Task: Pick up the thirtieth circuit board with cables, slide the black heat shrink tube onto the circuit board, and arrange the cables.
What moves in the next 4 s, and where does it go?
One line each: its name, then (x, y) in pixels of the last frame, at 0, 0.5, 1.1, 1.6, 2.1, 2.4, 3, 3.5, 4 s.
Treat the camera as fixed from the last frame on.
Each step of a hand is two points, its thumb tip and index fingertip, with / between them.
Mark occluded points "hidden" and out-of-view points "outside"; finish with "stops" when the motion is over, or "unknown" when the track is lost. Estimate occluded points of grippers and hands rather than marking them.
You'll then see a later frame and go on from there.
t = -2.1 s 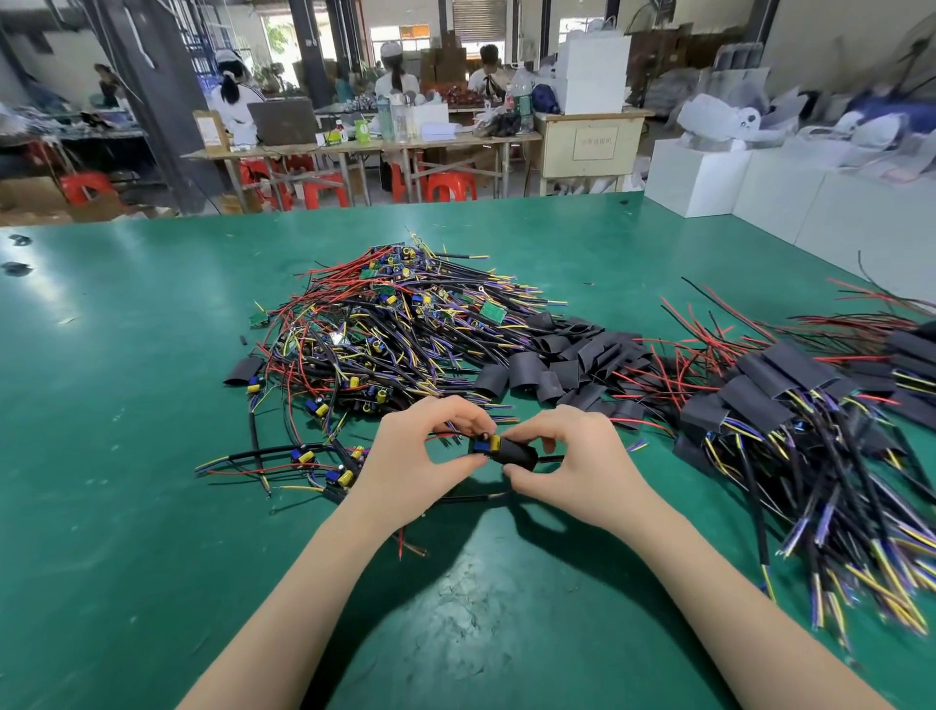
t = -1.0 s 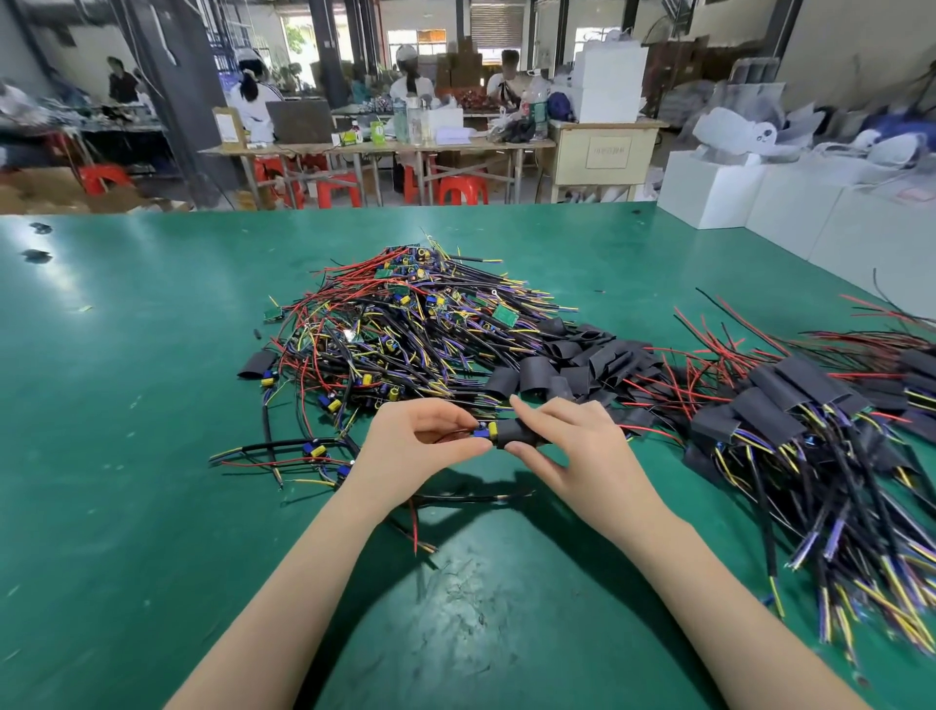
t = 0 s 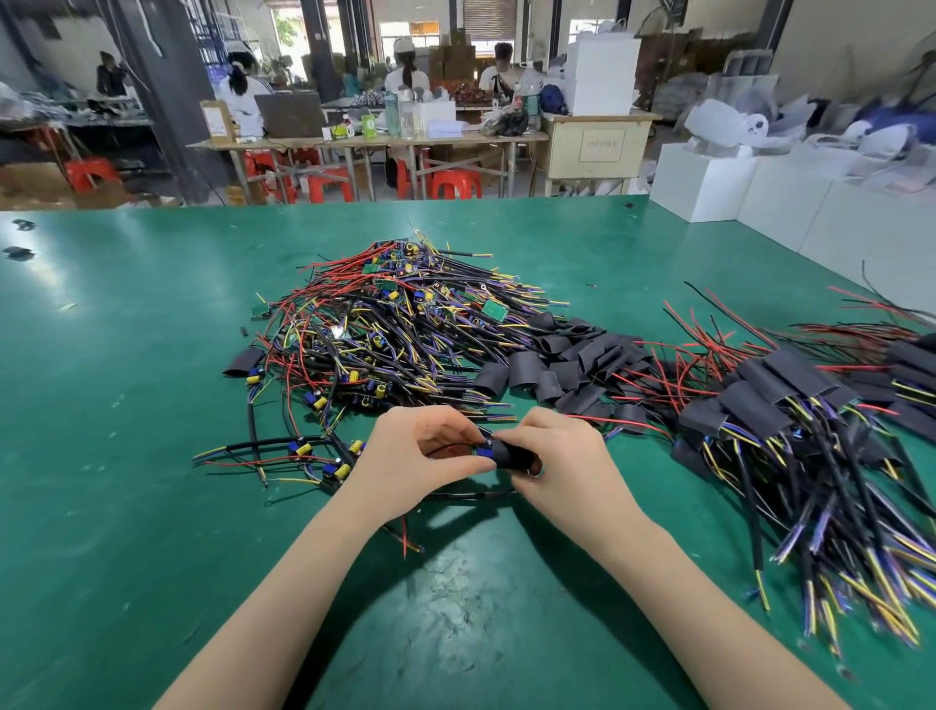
circuit board with cables: (496, 452) (486, 425) (496, 434) (497, 438) (493, 431) (493, 433) (492, 433) (493, 439) (489, 427)
black heat shrink tube: (515, 457) (502, 426) (512, 431) (506, 436) (499, 431) (499, 433) (498, 432) (497, 439) (490, 427)
left hand: (487, 465)/(480, 446) (476, 438)/(465, 421) (476, 443)/(478, 424) (482, 448)/(500, 421) (472, 444)/(484, 416) (475, 448)/(484, 422) (475, 441)/(484, 423) (478, 447)/(483, 430) (460, 430)/(475, 417)
right hand: (513, 466)/(494, 443) (499, 457)/(510, 430) (514, 442)/(512, 437) (498, 456)/(480, 444) (496, 444)/(497, 396) (504, 442)/(499, 405) (513, 431)/(511, 420) (511, 439)/(508, 431) (506, 437)/(503, 415)

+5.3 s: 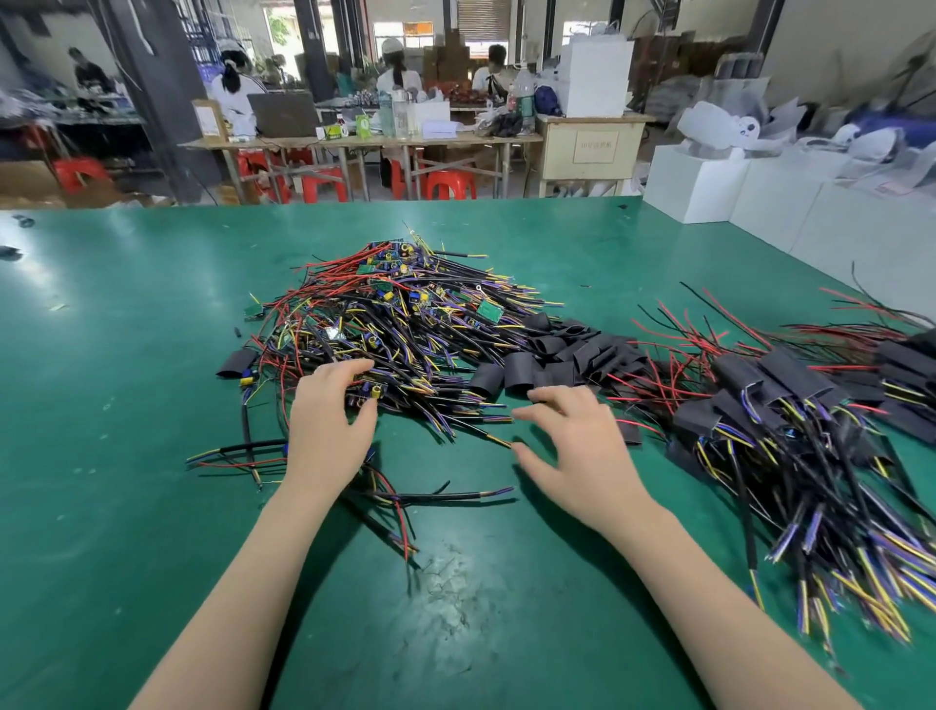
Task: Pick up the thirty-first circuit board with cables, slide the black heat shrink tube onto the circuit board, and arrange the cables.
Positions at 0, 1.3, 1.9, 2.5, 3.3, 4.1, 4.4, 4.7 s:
circuit board with cables: (371, 389) (372, 391) (374, 402) (366, 412) (357, 382) stops
black heat shrink tube: hidden (563, 397) (551, 444) (550, 444) (562, 406) (540, 416) (542, 411) (545, 403)
left hand: (368, 402)/(370, 363) (362, 411)/(367, 384) (371, 418)/(374, 398) (381, 415)/(382, 399) (372, 349)/(368, 355) (373, 365)/(366, 364) stops
right hand: (517, 445)/(517, 414) (526, 416)/(526, 406) (530, 450)/(552, 427) (539, 448)/(544, 427) (560, 422)/(559, 406) (548, 434)/(537, 409) (548, 429)/(540, 404) (553, 423)/(547, 398)

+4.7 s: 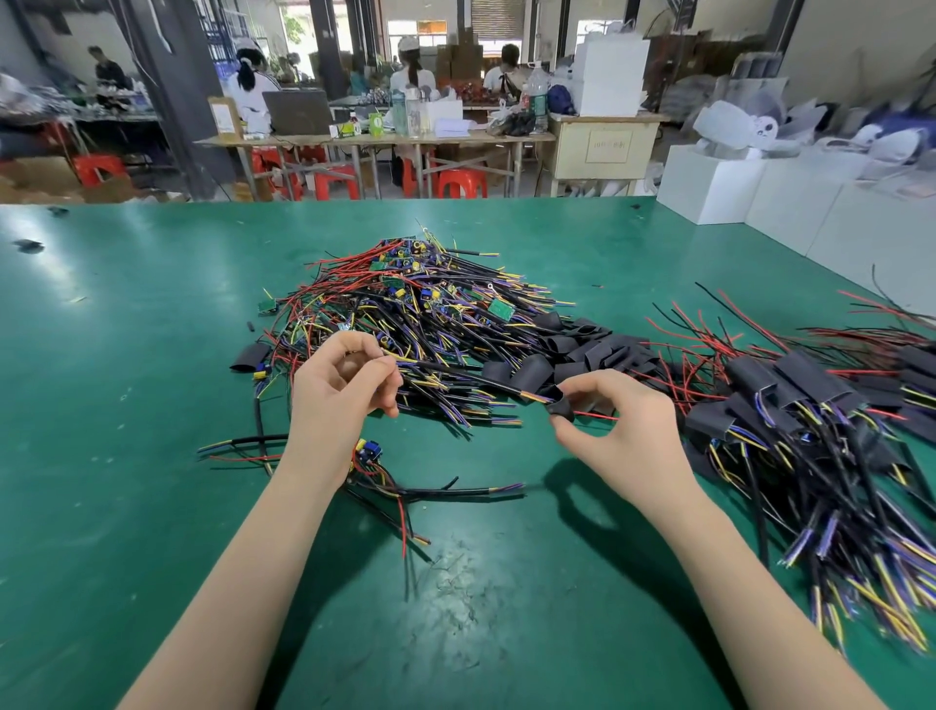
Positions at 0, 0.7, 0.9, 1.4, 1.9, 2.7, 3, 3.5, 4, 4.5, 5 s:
circuit board with cables: (366, 373) (468, 438) (491, 411) (498, 423) (497, 411) (490, 410) (487, 411) stops
black heat shrink tube: (557, 403) (531, 427) (557, 412) (536, 417) (535, 423) (526, 417) (523, 419) (522, 426) (526, 434) (524, 423) (521, 434)
left hand: (386, 362)/(382, 362) (502, 457)/(494, 416) (482, 443)/(466, 421) (483, 422)/(483, 416) (478, 419)/(487, 398) (474, 398)/(472, 422) (468, 396)/(464, 430) (470, 398)/(474, 432) (471, 399)/(469, 435) (467, 393)/(467, 433) (466, 395)/(471, 427)
right hand: (564, 422)/(560, 397) (537, 439)/(529, 415) (559, 420)/(553, 398) (537, 430)/(530, 401) (534, 438)/(522, 404) (531, 427)/(521, 396) (525, 432)/(518, 394) (520, 445)/(511, 403) (522, 453)/(512, 421) (525, 442)/(514, 403) (512, 457)/(508, 421)

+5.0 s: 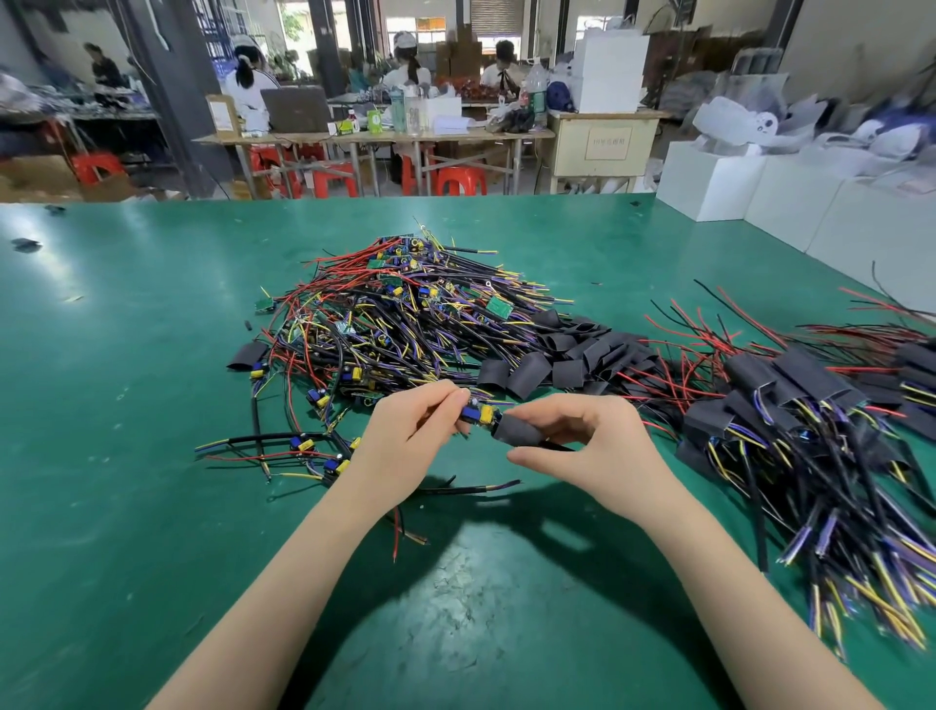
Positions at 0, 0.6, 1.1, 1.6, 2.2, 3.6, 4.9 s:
circuit board with cables: (481, 414) (478, 412) (487, 422) (489, 432) (489, 424) (470, 409) (492, 426)
black heat shrink tube: (518, 432) (512, 423) (513, 431) (514, 438) (509, 430) (484, 414) (501, 432)
left hand: (462, 393)/(468, 426) (460, 391)/(461, 431) (465, 401)/(461, 438) (474, 410)/(464, 453) (471, 403)/(469, 443) (448, 390)/(444, 430) (472, 403)/(453, 438)
right hand: (508, 455)/(505, 419) (508, 447)/(504, 405) (505, 448)/(496, 416) (501, 464)/(498, 427) (491, 451)/(510, 401) (502, 434)/(510, 430) (486, 453)/(516, 465)

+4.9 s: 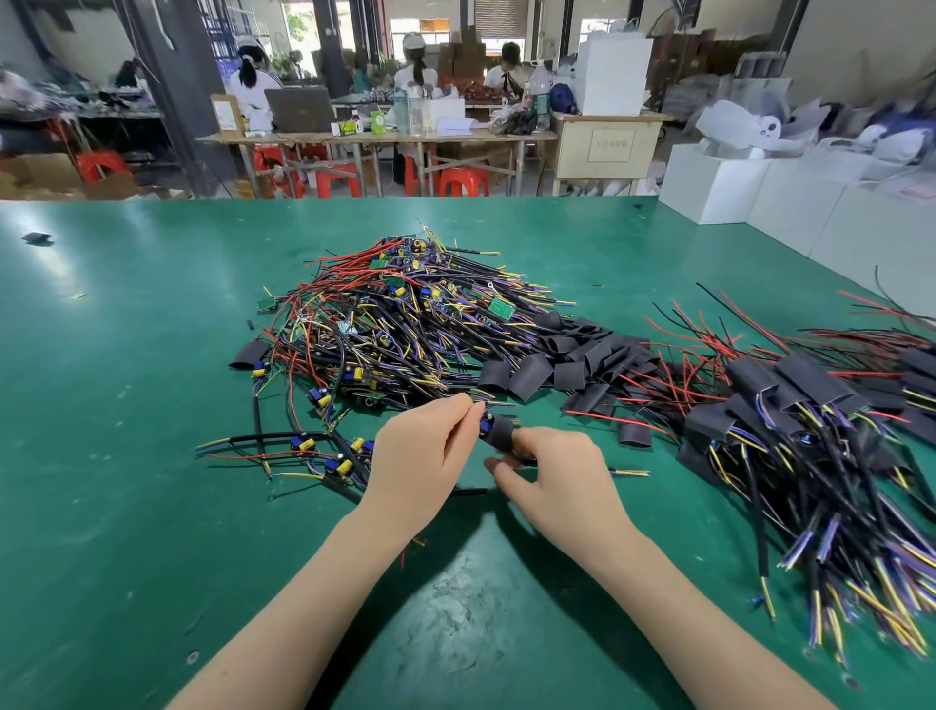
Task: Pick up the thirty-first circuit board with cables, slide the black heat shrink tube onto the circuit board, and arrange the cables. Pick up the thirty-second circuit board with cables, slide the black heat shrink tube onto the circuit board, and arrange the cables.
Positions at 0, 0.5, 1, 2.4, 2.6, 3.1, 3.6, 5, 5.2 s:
circuit board with cables: (493, 427) (477, 413) (485, 428) (779, 376) hidden hidden hidden hidden hidden
black heat shrink tube: (502, 433) (487, 419) (491, 431) (774, 373) (750, 377) stops
left hand: (473, 404)/(455, 439) (461, 392)/(435, 429) (470, 406)/(450, 440) (445, 398)/(448, 397) (457, 414)/(442, 430) (390, 437)/(418, 434) (393, 459)/(403, 450) (423, 431)/(438, 408) (381, 438)/(396, 424)
right hand: (487, 454)/(517, 467) (491, 443)/(499, 405) (492, 452)/(485, 419) (780, 352)/(795, 331) (628, 401)/(643, 398) (596, 426)/(606, 420) (590, 423)/(609, 419) (612, 415)/(613, 404) (625, 422)/(625, 402)

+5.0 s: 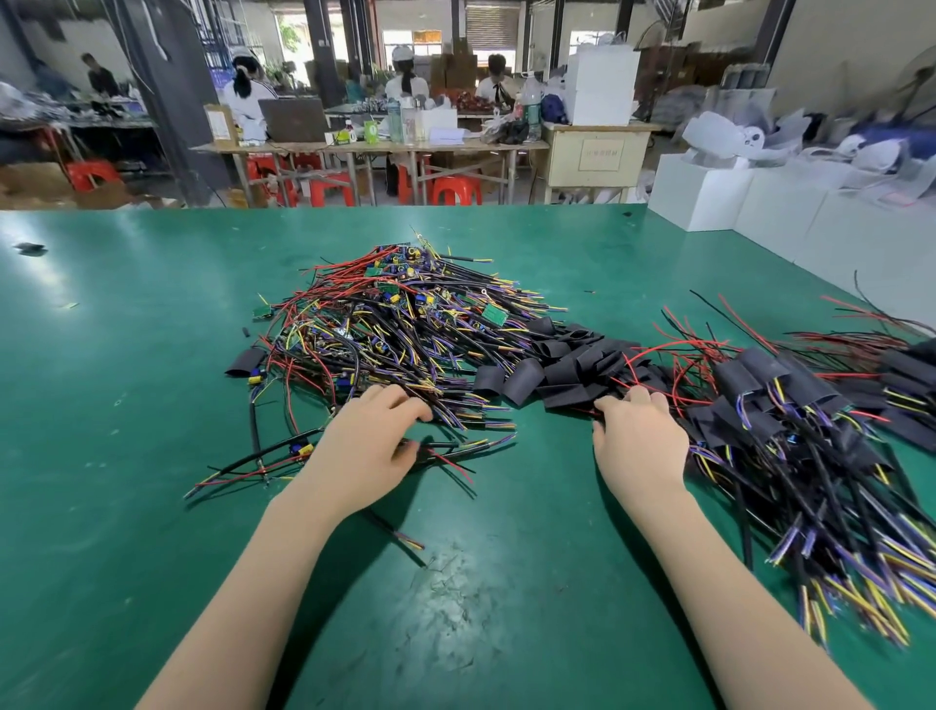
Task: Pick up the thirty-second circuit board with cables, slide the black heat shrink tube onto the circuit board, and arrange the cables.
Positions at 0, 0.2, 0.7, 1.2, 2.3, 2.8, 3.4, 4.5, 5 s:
circuit board with cables: hidden (360, 432) (371, 413) (381, 422) (386, 425) (387, 426) (397, 425) (429, 454) (459, 436)
black heat shrink tube: hidden hidden hidden (584, 428) (541, 453) (543, 459) (567, 406) (517, 444) (505, 447)
left hand: (419, 435)/(433, 412) (377, 442)/(392, 429) (413, 399)/(441, 379) (438, 402)/(447, 397) (437, 415)/(441, 416) (436, 418)/(440, 420) (443, 411)/(456, 417) (423, 464)/(435, 440) (454, 432)/(456, 421)
right hand: (605, 418)/(605, 407) (617, 424)/(617, 405) (596, 415)/(603, 399) (567, 427)/(581, 417) (549, 451)/(541, 435) (533, 468)/(538, 435) (568, 420)/(569, 402) (519, 463)/(522, 438) (503, 460)/(504, 437)

